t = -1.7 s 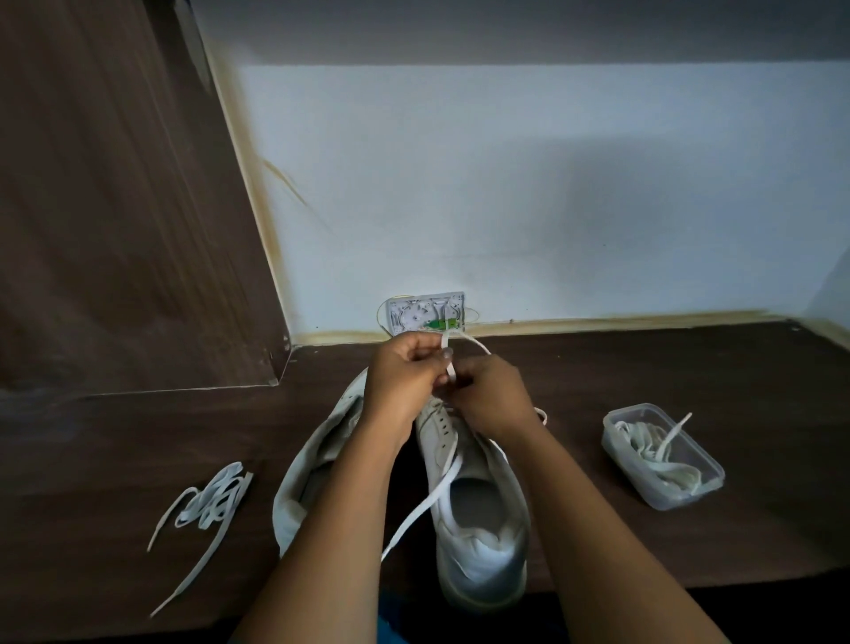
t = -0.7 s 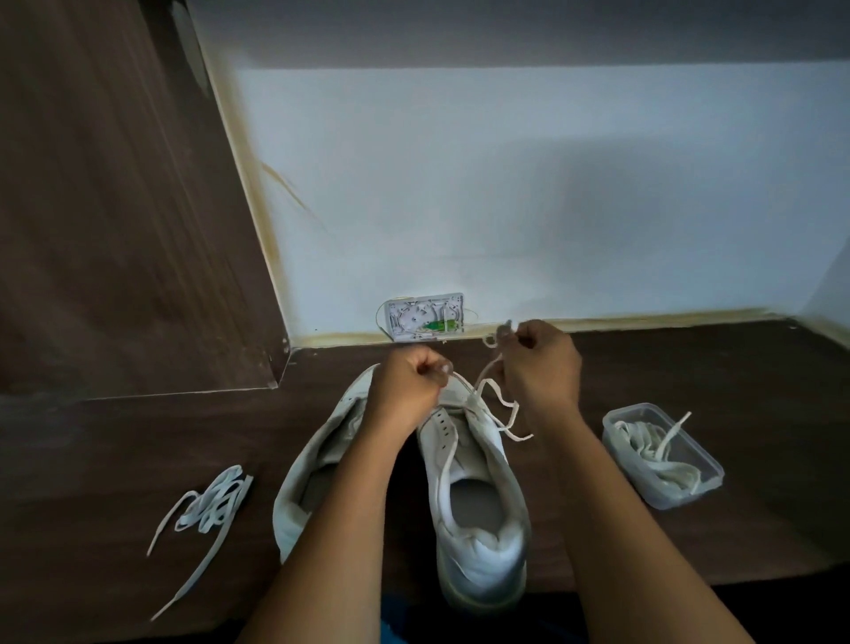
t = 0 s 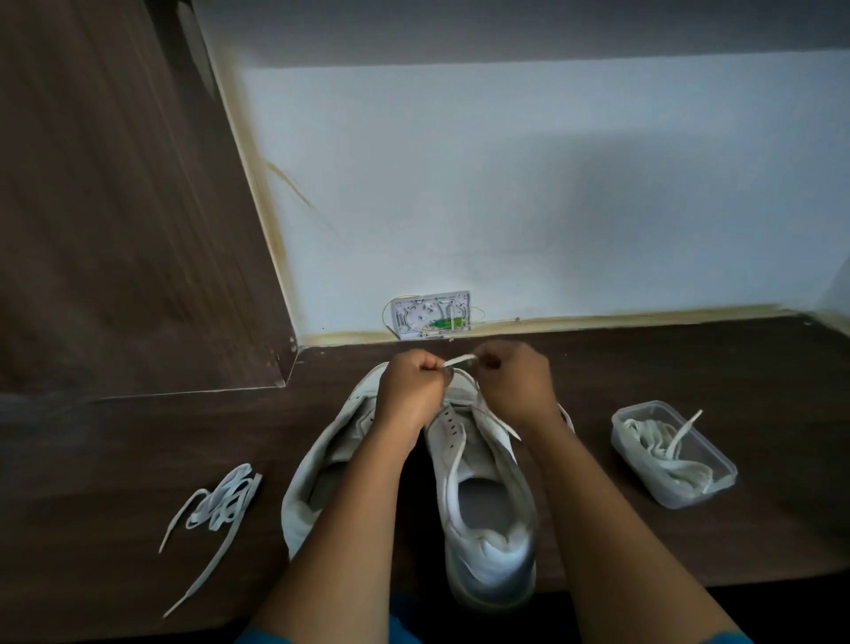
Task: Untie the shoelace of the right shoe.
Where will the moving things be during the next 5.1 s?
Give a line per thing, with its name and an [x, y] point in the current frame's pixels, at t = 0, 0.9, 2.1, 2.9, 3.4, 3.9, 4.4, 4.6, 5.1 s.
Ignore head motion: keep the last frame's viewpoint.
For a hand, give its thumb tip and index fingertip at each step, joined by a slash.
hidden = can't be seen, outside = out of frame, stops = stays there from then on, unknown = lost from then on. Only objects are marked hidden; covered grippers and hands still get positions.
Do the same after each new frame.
white shoelace: [461, 361] [445, 411] [466, 376] [461, 357] [460, 370] [473, 377] [493, 379] [484, 378] [475, 397]
left hand: [449, 373]/[449, 379] [430, 410]/[427, 388] [463, 372]/[468, 375] [455, 366]/[464, 353] [440, 366]/[458, 358] [444, 377]/[464, 361] [458, 347]/[479, 343] [449, 376]/[469, 357] [458, 359]/[482, 363]
right hand: [471, 361]/[465, 356] [458, 407]/[451, 404] [461, 386]/[459, 399] [457, 378]/[455, 395] [467, 369]/[488, 359] [452, 365]/[456, 380] [454, 408]/[453, 403] [450, 374]/[452, 381] [463, 403]/[455, 411]

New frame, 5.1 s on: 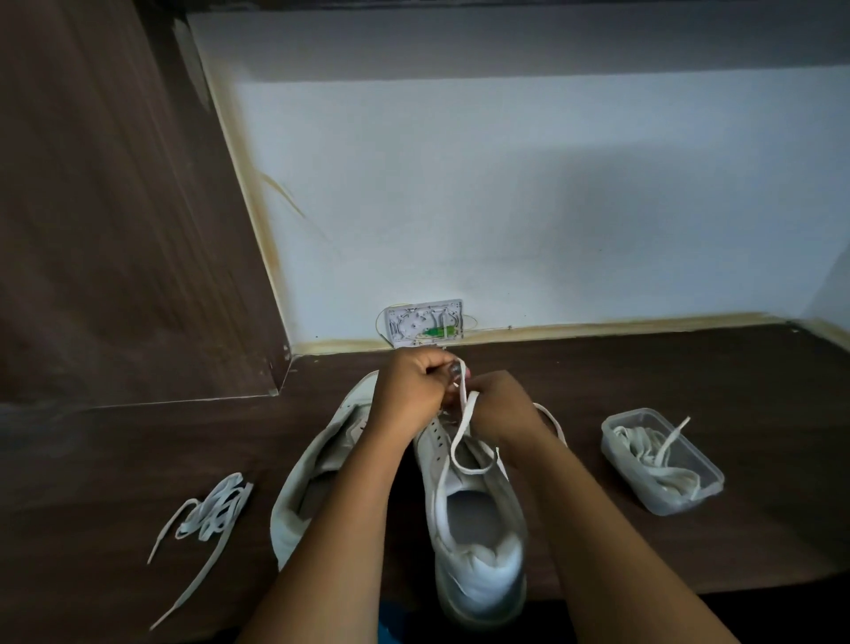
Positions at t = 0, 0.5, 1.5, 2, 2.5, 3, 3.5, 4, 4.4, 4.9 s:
white shoelace: [465, 405] [465, 397] [469, 438] [474, 441] [457, 414] [449, 393] [432, 405] [434, 395] [438, 379] [427, 389]
left hand: [449, 367]/[471, 371] [445, 398]/[456, 376] [447, 415]/[447, 409] [446, 414]/[438, 405] [450, 388]/[458, 395] [453, 403]/[467, 413] [443, 380]/[452, 383] [426, 373]/[438, 381] [454, 397]/[463, 399] [424, 370]/[438, 373]
right hand: [454, 412]/[446, 419] [469, 387]/[449, 382] [478, 411]/[465, 412] [478, 418]/[465, 418] [474, 413]/[465, 417] [453, 363]/[447, 373] [456, 387]/[442, 389] [461, 395]/[450, 372] [449, 360]/[441, 365] [460, 402]/[450, 404]

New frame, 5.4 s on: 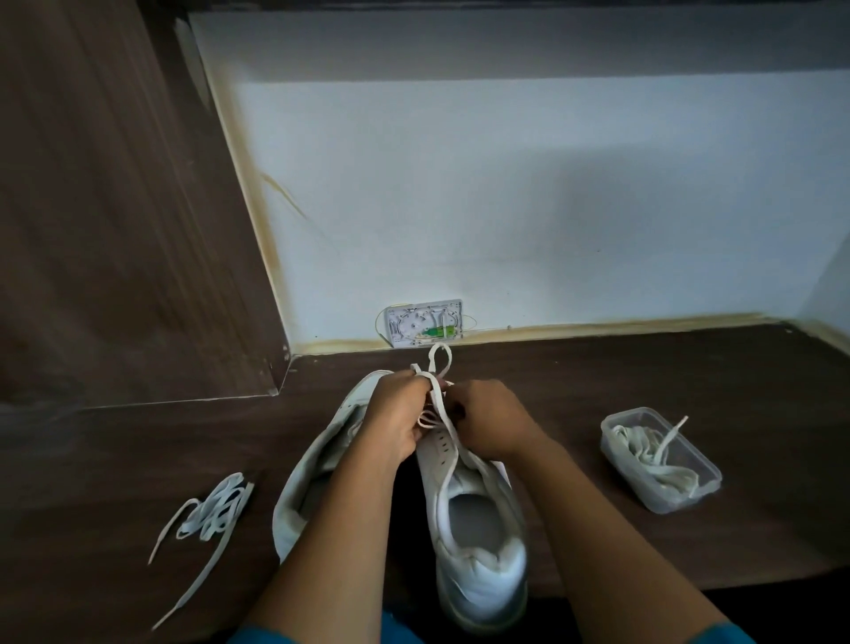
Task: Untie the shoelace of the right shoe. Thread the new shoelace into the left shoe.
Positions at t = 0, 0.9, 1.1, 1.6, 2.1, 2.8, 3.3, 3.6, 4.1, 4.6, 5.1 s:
white shoelace: [434, 385] [455, 395] [451, 395] [437, 364] [448, 368] [451, 370] [432, 390] [433, 345] [438, 365] [314, 428] [196, 488]
white shoelace: [215, 513] [215, 513] [215, 513] [215, 513] [215, 513] [215, 513] [215, 513] [215, 513] [215, 513] [215, 513] [227, 533]
left hand: [442, 393]/[447, 386] [448, 395]/[445, 412] [439, 393]/[441, 406] [424, 343]/[431, 328] [428, 336]/[435, 347] [434, 345]/[436, 349] [390, 309]/[400, 344] [430, 309]/[431, 338] [435, 324]/[450, 373] [300, 343]/[326, 392] [200, 477]/[205, 495]
right hand: [455, 407]/[450, 415] [467, 407]/[466, 405] [464, 403]/[463, 404] [426, 393]/[428, 391] [489, 364]/[484, 367] [496, 370]/[501, 384] [446, 415]/[435, 371] [416, 414]/[430, 385] [429, 372]/[433, 374] [312, 393]/[287, 401] [202, 494]/[204, 516]

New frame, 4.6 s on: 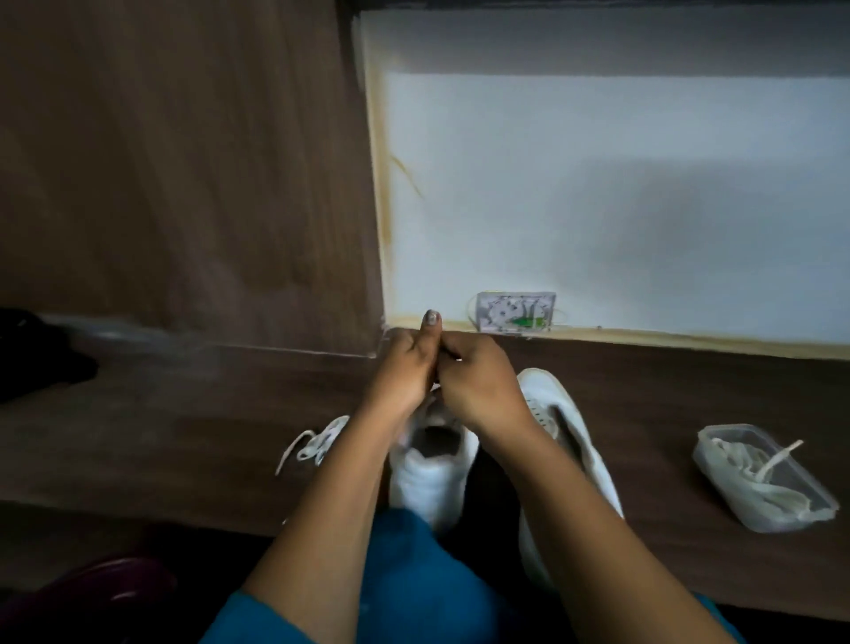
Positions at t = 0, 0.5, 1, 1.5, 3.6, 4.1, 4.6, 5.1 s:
white shoelace: [428, 384] [321, 419] [314, 433] [331, 423] hidden hidden hidden hidden
white shoelace: [320, 444] [333, 464] [334, 448] [344, 424] hidden hidden hidden hidden
white sneaker: [571, 458] [571, 458] [571, 458] [571, 458] [571, 458] [571, 458] [553, 502] [543, 476]
white sneaker: [433, 458] [433, 458] [433, 458] [433, 458] [433, 458] [433, 458] [445, 436] [457, 430]
left hand: [433, 306]/[447, 353] [322, 411]/[325, 427] [344, 488]/[294, 408] [335, 429]/[341, 409] outside/[34, 623] unknown
right hand: [440, 352]/[416, 355] [328, 424]/[331, 441] [320, 403]/[341, 389] [350, 409]/[329, 414] [75, 531]/[75, 598] [64, 489]/[58, 506] [503, 371]/[506, 378] [558, 417]/[547, 418]

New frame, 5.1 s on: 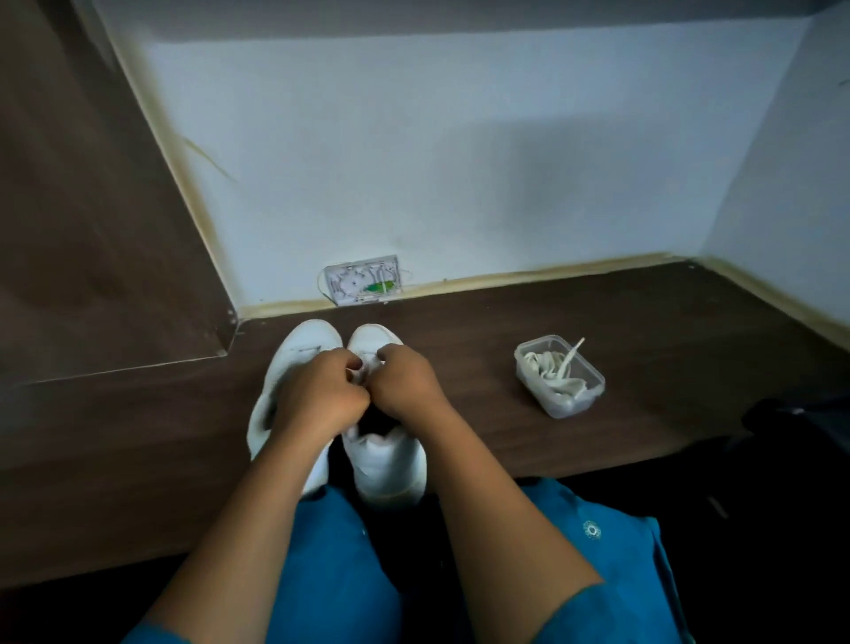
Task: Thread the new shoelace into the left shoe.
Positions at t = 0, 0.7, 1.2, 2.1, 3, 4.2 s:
clean white shoelace: [551, 368] [544, 362] [554, 364] [519, 242] [237, 340] [214, 405]
white sneaker: [385, 425] [377, 408] stops
left hand: [351, 387]/[360, 374] [524, 317]/[531, 329] [528, 326]/[536, 320] [516, 275]/[508, 239] [228, 323]/[231, 306] [277, 324]/[280, 311]
right hand: [373, 369]/[371, 372] [560, 352]/[565, 350] [572, 350]/[576, 354] [534, 231]/[530, 210] [274, 340]/[251, 325] [296, 317]/[286, 310]

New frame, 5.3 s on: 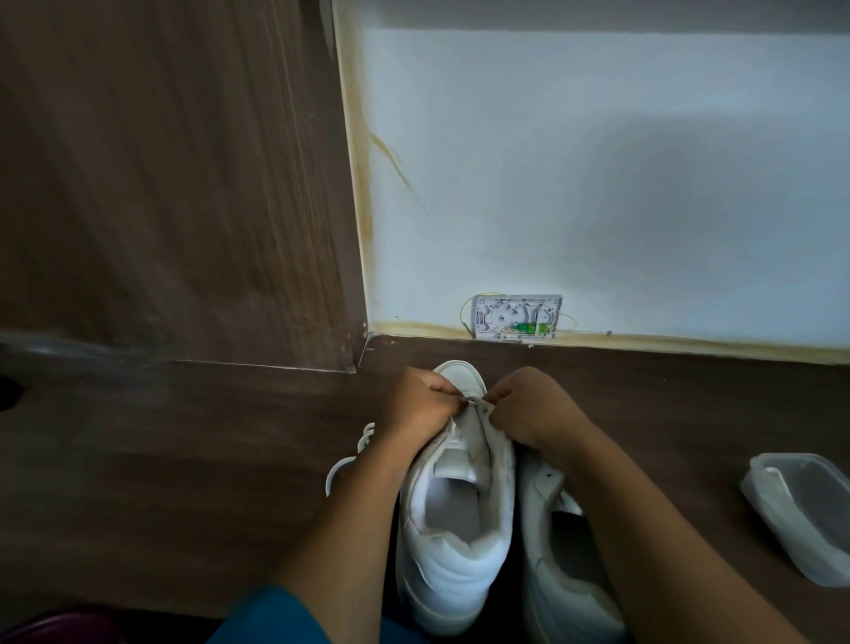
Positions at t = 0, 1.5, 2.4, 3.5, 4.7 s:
clean white shoelace: [356, 451] [478, 337] [497, 325] [384, 456] [391, 456]
left hand: [460, 405]/[465, 403] [466, 330]/[482, 330] [482, 373]/[488, 326] [428, 401]/[419, 414] [439, 349]/[442, 365]
right hand: [501, 408]/[488, 410] [492, 374]/[488, 356] [510, 326]/[496, 331] [474, 384]/[472, 363] [438, 355]/[429, 331]

